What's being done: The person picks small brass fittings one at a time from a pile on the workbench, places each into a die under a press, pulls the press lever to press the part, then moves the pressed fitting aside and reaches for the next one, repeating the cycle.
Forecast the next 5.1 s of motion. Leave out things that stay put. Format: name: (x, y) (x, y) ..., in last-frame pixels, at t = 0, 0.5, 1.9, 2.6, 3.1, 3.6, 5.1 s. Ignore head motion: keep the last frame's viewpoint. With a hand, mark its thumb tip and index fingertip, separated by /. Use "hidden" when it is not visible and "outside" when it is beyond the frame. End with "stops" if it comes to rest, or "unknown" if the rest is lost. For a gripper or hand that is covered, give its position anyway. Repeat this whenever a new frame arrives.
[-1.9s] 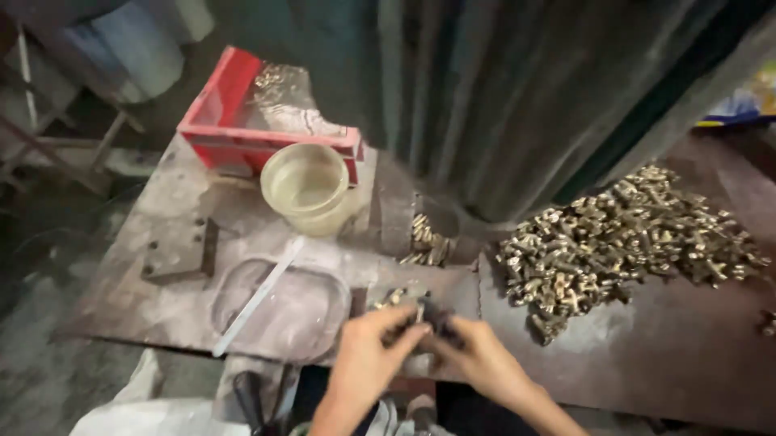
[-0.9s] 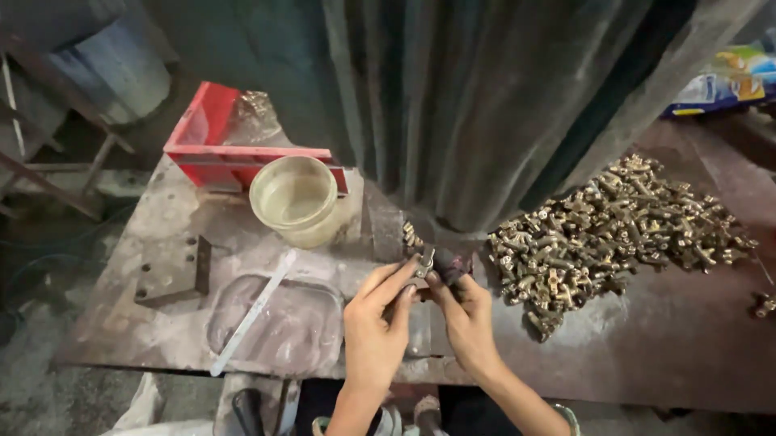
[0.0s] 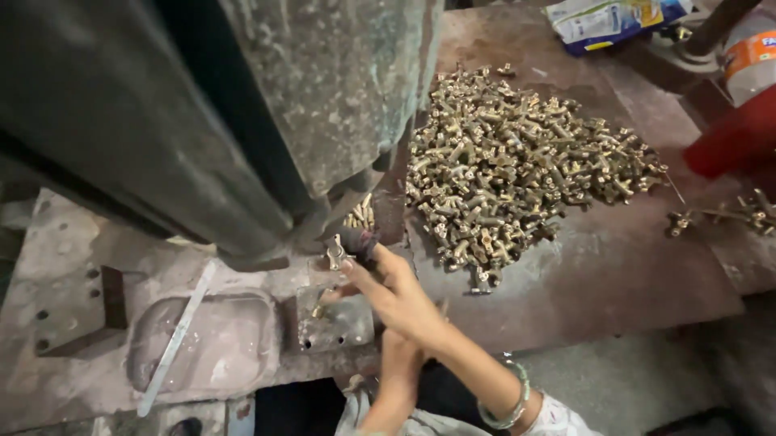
dark cloth rag: (359, 243) (349, 253) (349, 244) (348, 250) (352, 250) (351, 259) (357, 253)
thin metal rod: (337, 332) (356, 344) (228, 360) (311, 357) (296, 319) (268, 362) (294, 302)
small brass T-shaped key: (323, 306) (323, 306) (323, 306) (323, 306) (316, 314) (308, 323) hidden
brass valve fitting: (337, 253) (331, 269) (335, 251) (335, 259) (338, 256) (335, 265) hidden
brass valve fitting: hidden hidden (311, 334) (311, 334) (311, 334) (311, 334) (330, 261)
left hand: (423, 322)/(431, 321) (358, 365)/(364, 331) (237, 363)/(233, 350) (321, 355)/(307, 350) (307, 316)/(297, 299) (288, 340)/(270, 313) (316, 287)/(309, 260)
right hand: (345, 263)/(336, 244) (345, 265)/(330, 265) (341, 268)/(329, 261) (341, 271)/(331, 265) (346, 270)/(340, 267) (341, 273)/(333, 269) (345, 271)/(335, 257)

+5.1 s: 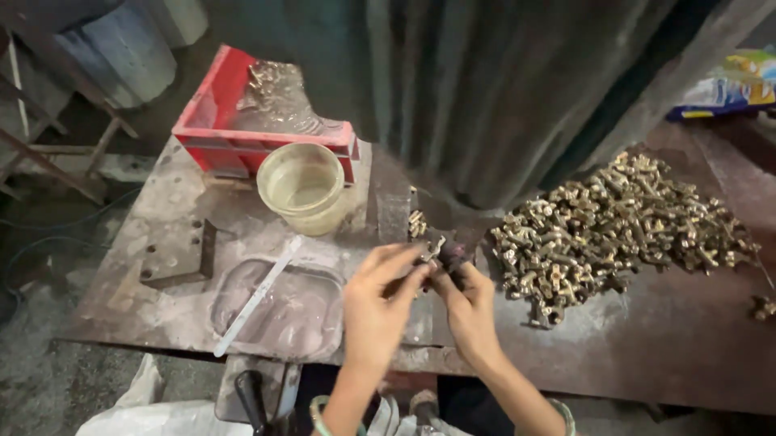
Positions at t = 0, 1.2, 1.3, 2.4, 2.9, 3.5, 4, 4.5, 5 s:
dark cloth rag: (449, 254) (448, 251) (448, 249) (447, 248) (445, 250) (446, 249) (450, 250) (444, 254) (447, 289)
thin metal rod: (398, 281) hidden hidden hidden (357, 343) (387, 318) (361, 328) (349, 315) (381, 300)
small brass T-shaped key: hidden hidden hidden hidden hidden hidden (387, 314) (387, 281) (390, 289)
brass valve fitting: (432, 253) (428, 256) (430, 253) (431, 251) (427, 252) (429, 253) (432, 251) (428, 258) (424, 286)
brass valve fitting: hidden (458, 350) (455, 347) (408, 314) stops
left hand: (421, 272)/(419, 247) (444, 359)/(445, 319) (439, 364)/(445, 326) (311, 325)/(316, 320) (368, 353)/(364, 341) (391, 324)/(382, 311) (382, 323)/(377, 301) (385, 306)/(371, 273) (394, 286)/(390, 266)
right hand: (433, 268)/(426, 254) (436, 265)/(421, 259) (437, 267)/(422, 259) (434, 268)/(425, 254) (435, 265)/(423, 254) (435, 265)/(425, 258) (437, 272)/(426, 264) (435, 272)/(423, 264) (436, 313)/(433, 306)

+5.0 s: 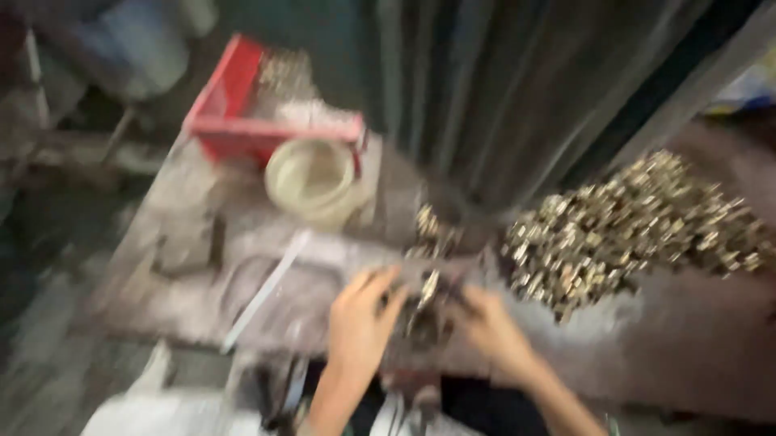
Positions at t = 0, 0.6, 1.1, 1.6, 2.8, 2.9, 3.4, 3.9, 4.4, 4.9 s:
dark cloth rag: (451, 291) (420, 304) (458, 262) (456, 262) (447, 246) (450, 259) stops
thin metal rod: (386, 299) (385, 292) (384, 286) hidden hidden hidden hidden (341, 339) (397, 343) (399, 297)
brass valve fitting: (429, 287) (366, 327) hidden hidden hidden hidden hidden hidden hidden hidden
brass valve fitting: (416, 321) (429, 292) (440, 267) (442, 261) (432, 251) (435, 254) (432, 252) (429, 257) stops
left hand: (400, 286)/(396, 265) (394, 321)/(384, 301) (406, 278)/(399, 257) (534, 320)/(539, 310) (470, 321)/(474, 311) (476, 330)/(482, 320) (310, 328)/(314, 318) (350, 347)/(348, 336) (410, 342)/(398, 338) (395, 304)/(396, 283)
right hand: (440, 314)/(437, 308) (432, 327)/(427, 312) (449, 268)/(439, 264) (441, 279)/(431, 273) (436, 265)/(428, 261) (434, 274)/(426, 267) (440, 269)/(429, 258) (438, 272)/(426, 264) stops

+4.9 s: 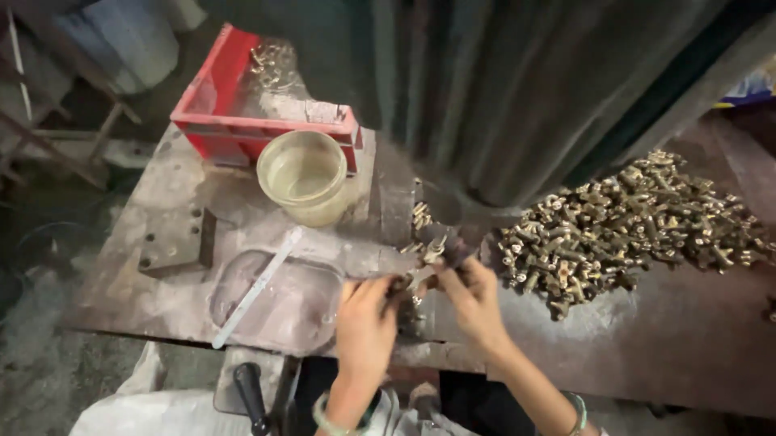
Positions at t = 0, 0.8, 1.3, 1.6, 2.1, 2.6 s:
dark cloth rag: (451, 247) (449, 249) (434, 296) (608, 339) hidden hidden
thin metal rod: (398, 291) (351, 308) (375, 299) (386, 315) (407, 345) (398, 361)
small brass T-shaped key: (394, 285) (392, 275) (385, 290) (381, 299) stops
brass valve fitting: (434, 251) (432, 254) (413, 290) hidden hidden hidden
left hand: (394, 298)/(395, 276) (386, 298)/(364, 263) (392, 299)/(382, 281) (302, 304)/(301, 278) (406, 354)/(401, 328) (416, 375)/(410, 347)
right hand: (439, 267)/(430, 257) (437, 267)/(426, 261) (429, 323)/(416, 306) (593, 389)/(575, 379) (647, 336)/(624, 327) (673, 353)/(652, 341)

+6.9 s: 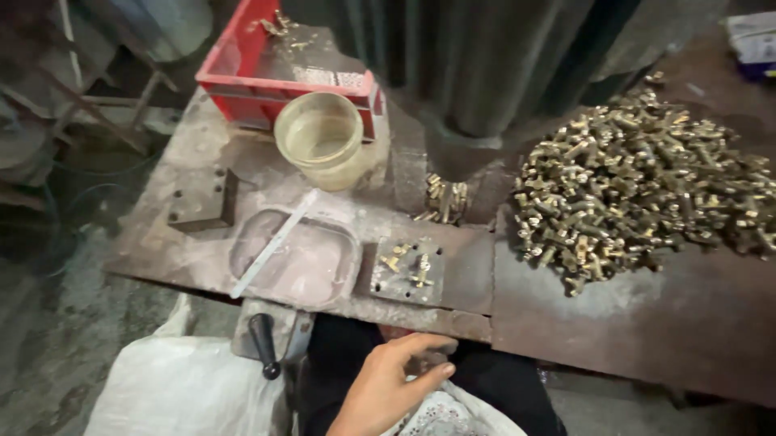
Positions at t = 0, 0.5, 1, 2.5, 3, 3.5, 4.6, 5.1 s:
dark cloth rag: hidden hidden hidden (681, 255) (775, 299) (621, 258) (630, 255) (619, 251)
thin metal rod: (427, 357) (421, 348) (425, 349) hidden hidden hidden hidden (440, 387)
left hand: (449, 373)/(448, 344) (443, 365)/(442, 335) (446, 364)/(445, 334) (573, 312)/(558, 233) (568, 313)/(554, 238) (567, 315)/(553, 240) (569, 356)/(548, 280) (461, 377)/(461, 366)

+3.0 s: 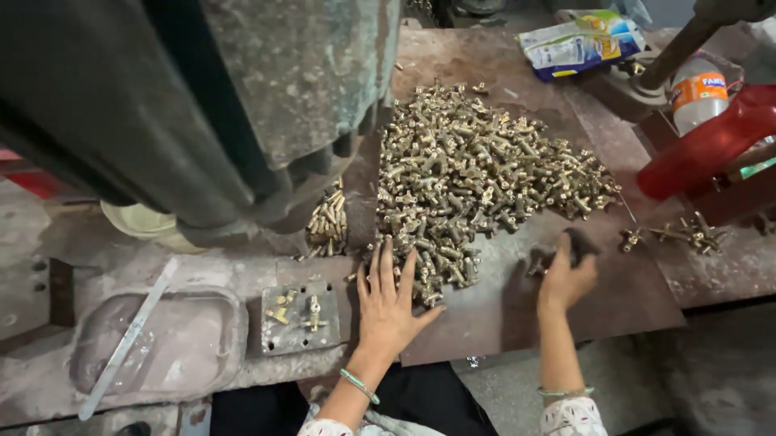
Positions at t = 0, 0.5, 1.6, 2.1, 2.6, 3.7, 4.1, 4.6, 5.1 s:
dark cloth rag: (577, 246) (470, 246) (477, 241) (468, 241) (300, 303) (327, 258) (318, 241) (318, 235) (312, 245)
thin metal rod: hidden hidden hidden (346, 431) hidden hidden (338, 378) hidden hidden
brass valve fitting: (314, 314) (314, 314) (314, 314) (314, 314) hidden (309, 257) (307, 248) (309, 240) (305, 251)
brass valve fitting: hidden hidden hidden hidden hidden hidden (358, 376) (303, 324) hidden
left hand: (442, 310)/(410, 248) (442, 312)/(409, 250) (450, 351)/(409, 290) (365, 411)/(361, 400) (344, 408)/(339, 397) (402, 286)/(381, 270) (353, 367)/(359, 348) (301, 359)/(313, 322) (315, 343)/(322, 322)
right hand: (554, 232)/(559, 239) (461, 251)/(464, 237) (468, 248)/(468, 237) (460, 249)/(464, 237) (323, 322)/(309, 312) (306, 275)/(308, 260) (311, 260)/(298, 252) (313, 254)/(301, 248) (307, 265)/(293, 260)

